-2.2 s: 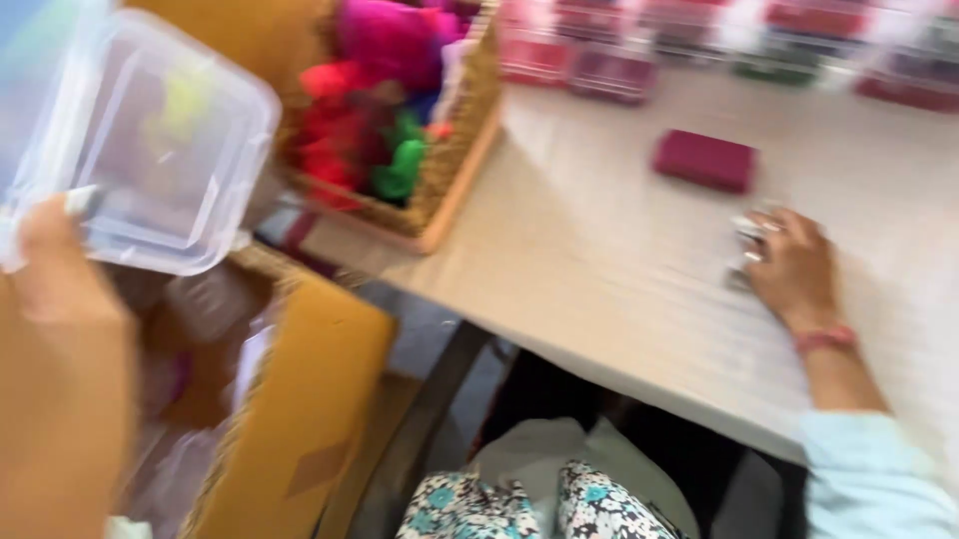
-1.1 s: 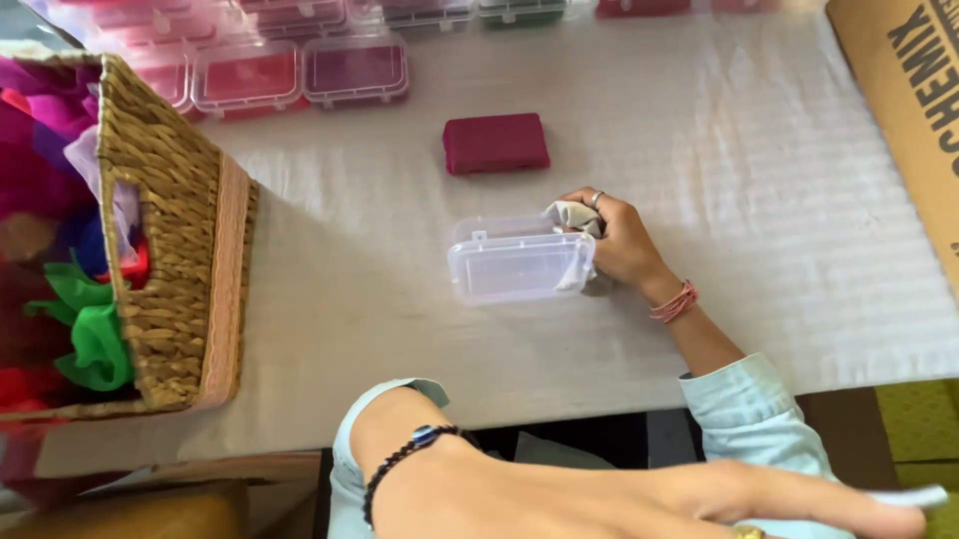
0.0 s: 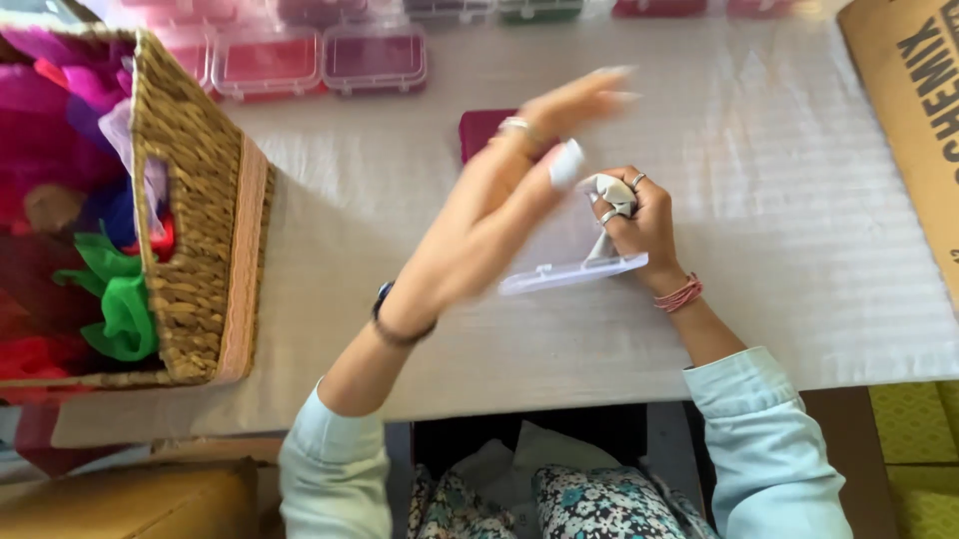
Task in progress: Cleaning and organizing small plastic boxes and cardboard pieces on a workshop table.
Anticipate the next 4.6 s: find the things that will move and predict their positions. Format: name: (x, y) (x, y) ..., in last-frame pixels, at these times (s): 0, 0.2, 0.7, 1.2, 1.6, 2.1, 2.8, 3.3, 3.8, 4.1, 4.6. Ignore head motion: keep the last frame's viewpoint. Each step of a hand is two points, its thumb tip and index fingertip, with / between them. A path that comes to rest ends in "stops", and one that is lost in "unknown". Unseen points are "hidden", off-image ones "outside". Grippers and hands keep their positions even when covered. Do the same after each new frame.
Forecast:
clear hinged plastic box: (572, 252) (556, 226) (547, 239) (524, 165) (521, 157) (502, 195) (486, 162) (483, 160) (485, 165) (472, 160) (489, 158)
white wiping cloth: (611, 202) (613, 194) (624, 185) (499, 171) (531, 208) (524, 192) (483, 194) (489, 200) (489, 207) (517, 174) (491, 194)
left hand: (576, 179)/(600, 113) (497, 173)/(501, 148) (485, 189)/(539, 191) (498, 211)/(467, 153) (512, 219)/(464, 148) (473, 198)/(477, 167) (437, 179)/(465, 178) (428, 177)/(459, 183) (429, 181)/(463, 179) (430, 180)/(465, 174) (436, 179)/(472, 178)
right hand: (600, 199)/(593, 184) (607, 186)/(599, 169) (619, 180)/(631, 149) (510, 175)/(531, 149) (528, 220)/(515, 205) (526, 211)/(521, 184) (495, 240)/(491, 213) (490, 245)/(493, 229) (489, 259)/(494, 244) (491, 244)/(490, 223) (488, 254)/(469, 222)

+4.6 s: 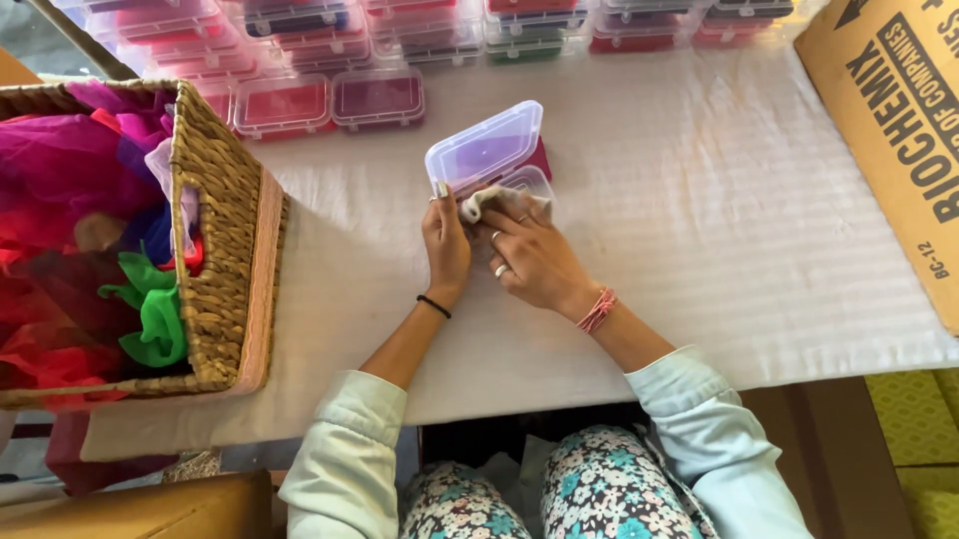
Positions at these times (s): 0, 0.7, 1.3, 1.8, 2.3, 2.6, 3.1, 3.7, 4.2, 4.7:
clear hinged plastic box: (491, 172) (498, 181) (497, 188) (485, 187) (509, 219) (524, 208) (519, 193) (524, 226) (514, 167) (531, 197)
white wiping cloth: (494, 204) (490, 248) (529, 189) (515, 196) (536, 159) (507, 172) (507, 209) (544, 166) (504, 190) (582, 194)
left hand: (443, 192)/(476, 192) (449, 192)/(478, 193) (450, 195)/(483, 196) (441, 193)/(475, 188) (476, 207)/(500, 198) (476, 212)/(499, 209) (465, 202)/(491, 179) (484, 207)/(513, 194) (485, 243)/(482, 181) (489, 202)/(455, 170)
right hand: (493, 260)/(475, 231) (498, 254)/(498, 242) (523, 224)/(515, 197) (534, 199)/(534, 175) (525, 214)/(512, 167) (515, 224)/(496, 192) (521, 228)/(505, 209) (540, 206)/(524, 171) (501, 236)/(496, 192) (596, 164)/(585, 173)

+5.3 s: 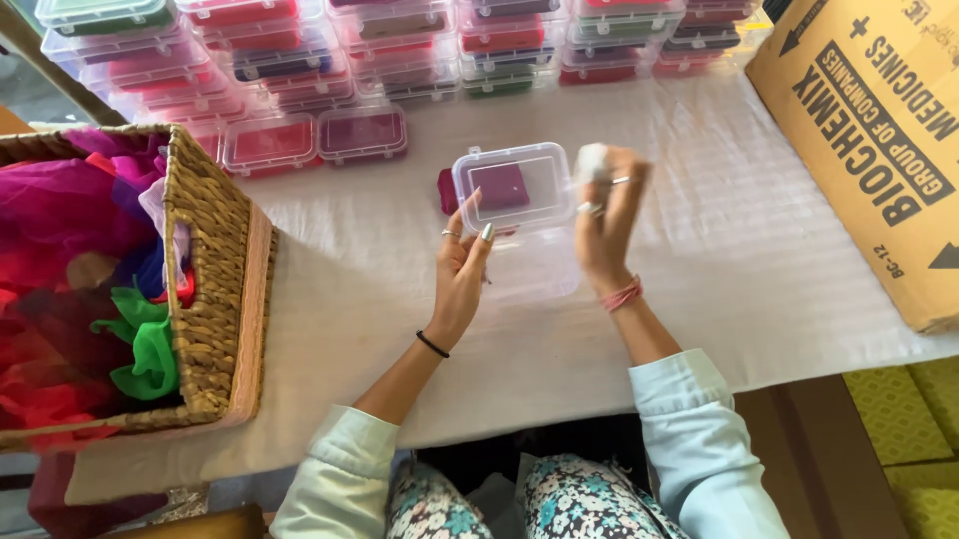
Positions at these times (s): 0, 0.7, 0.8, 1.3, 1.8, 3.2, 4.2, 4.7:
clear hinged plastic box: (517, 222) (485, 195) (482, 197) (458, 206) (431, 206) (532, 254) (533, 287) (518, 260)
white wiping cloth: (593, 169) (515, 213) (520, 213) (465, 258) (443, 252) (620, 150) (618, 164) (618, 164)
left hand: (485, 231)/(476, 193) (442, 226)/(473, 203) (431, 213)/(465, 194) (385, 210)/(419, 189) (364, 212)/(397, 188) (547, 300)/(536, 244) (497, 271)/(480, 250) (472, 231)/(456, 235)
right hand: (594, 174)/(599, 157) (480, 264)/(456, 228) (473, 268)/(457, 242) (437, 322)/(420, 271) (444, 326)/(427, 274) (602, 158)/(568, 175) (593, 171)/(557, 184) (591, 169)/(566, 179)

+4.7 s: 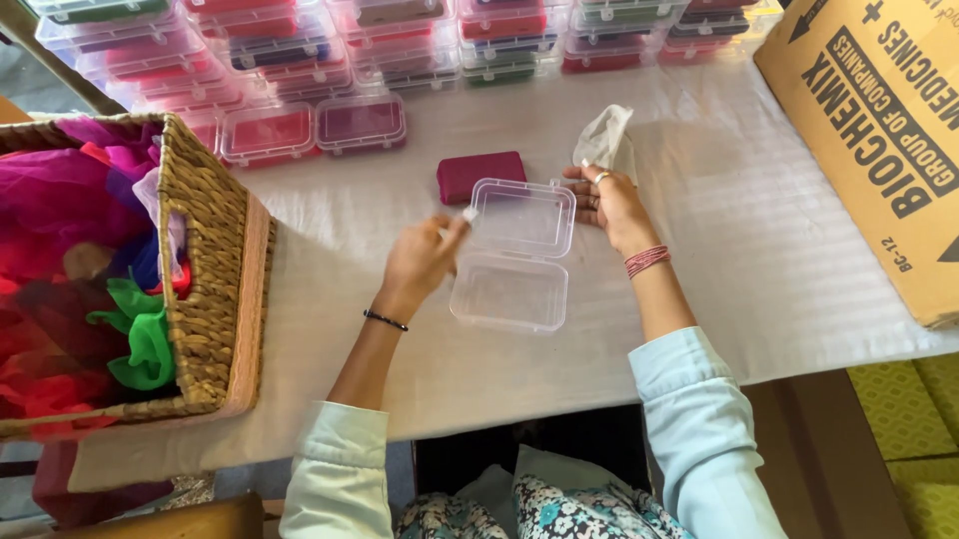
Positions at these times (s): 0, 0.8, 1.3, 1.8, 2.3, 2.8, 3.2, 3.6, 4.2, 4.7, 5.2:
clear hinged plastic box: (515, 255) (518, 268) (518, 268) (518, 268) (514, 335) (527, 208) (524, 200) (527, 194) (521, 197) (523, 231) (523, 234)
maroon fabric-wrapped card: (481, 177) (499, 149) (518, 266) (518, 329) (504, 348) (522, 234) stops
left hand: (471, 228)/(455, 233) (464, 169)/(452, 139) (480, 279)/(466, 244) (482, 334)/(464, 297) (477, 443)/(458, 306) (521, 285)/(475, 198) (511, 275)/(479, 196) (511, 263)/(487, 205) (512, 267)/(482, 208) (516, 271)/(458, 181) (518, 275)/(489, 210)
right hand: (588, 165)/(564, 176) (541, 156)/(540, 122) (563, 271)/(563, 239) (555, 337)/(563, 298) (538, 366)/(550, 323) (550, 237)/(550, 210) (559, 214)/(557, 191) (580, 200)/(578, 180) (572, 200)/(573, 167) (592, 178)/(569, 202) (565, 207)/(566, 209)

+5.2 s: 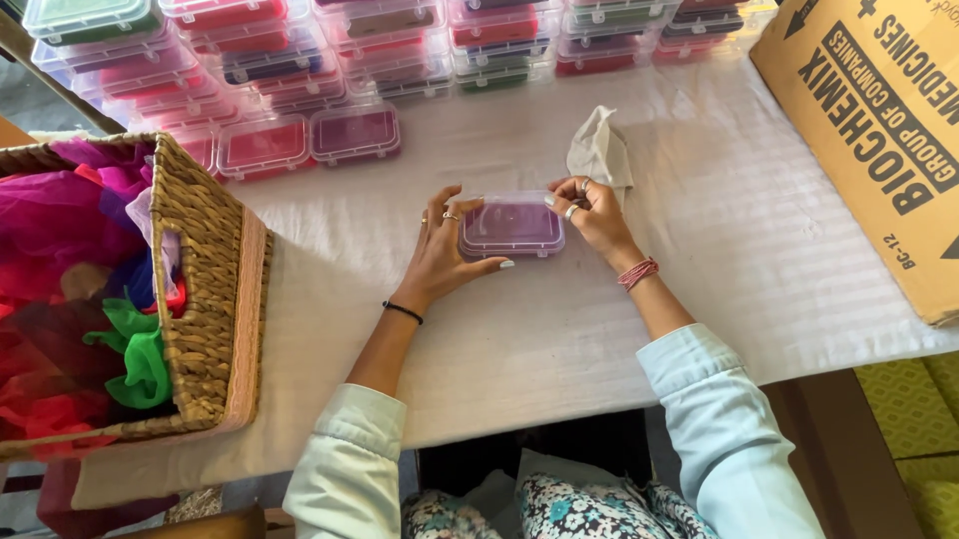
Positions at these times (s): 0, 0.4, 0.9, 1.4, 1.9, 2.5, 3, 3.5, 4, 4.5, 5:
plastic box with red fabric: (262, 145) (262, 145) (262, 145) (262, 145) (262, 145) (262, 145) (262, 145) (267, 143) (271, 132) (434, 106) (449, 125)
left hand: (507, 267)/(477, 203) (501, 250)/(478, 206) (500, 249)/(475, 204) (500, 250)/(475, 204) (501, 256)/(476, 203) (504, 265)/(503, 217) (475, 214)/(458, 169) (315, 174)/(282, 139) (291, 148)/(289, 140) (463, 135)/(463, 128) (482, 152)/(446, 108)
right hand: (552, 198)/(554, 201) (534, 229)/(551, 210) (534, 268)/(539, 216) (534, 264)/(544, 219) (535, 261)/(543, 219) (525, 254)/(544, 211) (522, 262)/(538, 208) (525, 270)/(537, 216) stops

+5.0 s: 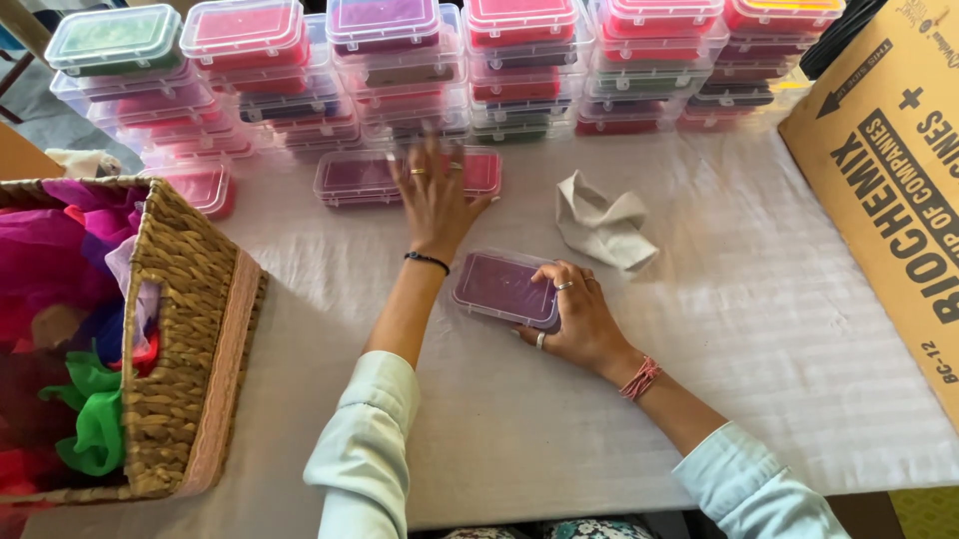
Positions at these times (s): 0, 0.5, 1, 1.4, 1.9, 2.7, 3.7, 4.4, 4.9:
clear hinged plastic box: (506, 287) (509, 286) (509, 287) (508, 286) (507, 286) (507, 287) (510, 285) (453, 170) (452, 173)
maroon fabric-wrapped card: (506, 287) (509, 286) (509, 287) (508, 286) (507, 286) (508, 287) (510, 285) (454, 172) (452, 174)
plastic box with red fabric: (457, 172) (441, 165) (382, 174) (359, 176) stops
plastic box with purple fabric: (360, 177) (348, 173) (285, 185) (258, 182) stops
left hand: (490, 198)/(457, 151) (465, 191)/(404, 145) (411, 201)/(344, 160) (363, 192)/(300, 160) (269, 202)/(241, 208) (355, 200)/(254, 182) (326, 218)/(286, 173) (348, 217)/(335, 187) (344, 221)/(328, 182)
right hand: (521, 332)/(540, 274) (523, 333)/(543, 275) (522, 334)/(540, 275) (521, 333)/(538, 276) (521, 333)/(539, 274) (521, 334)/(540, 276) (520, 332)/(538, 274) (472, 204)/(473, 164) outside/(522, 507)

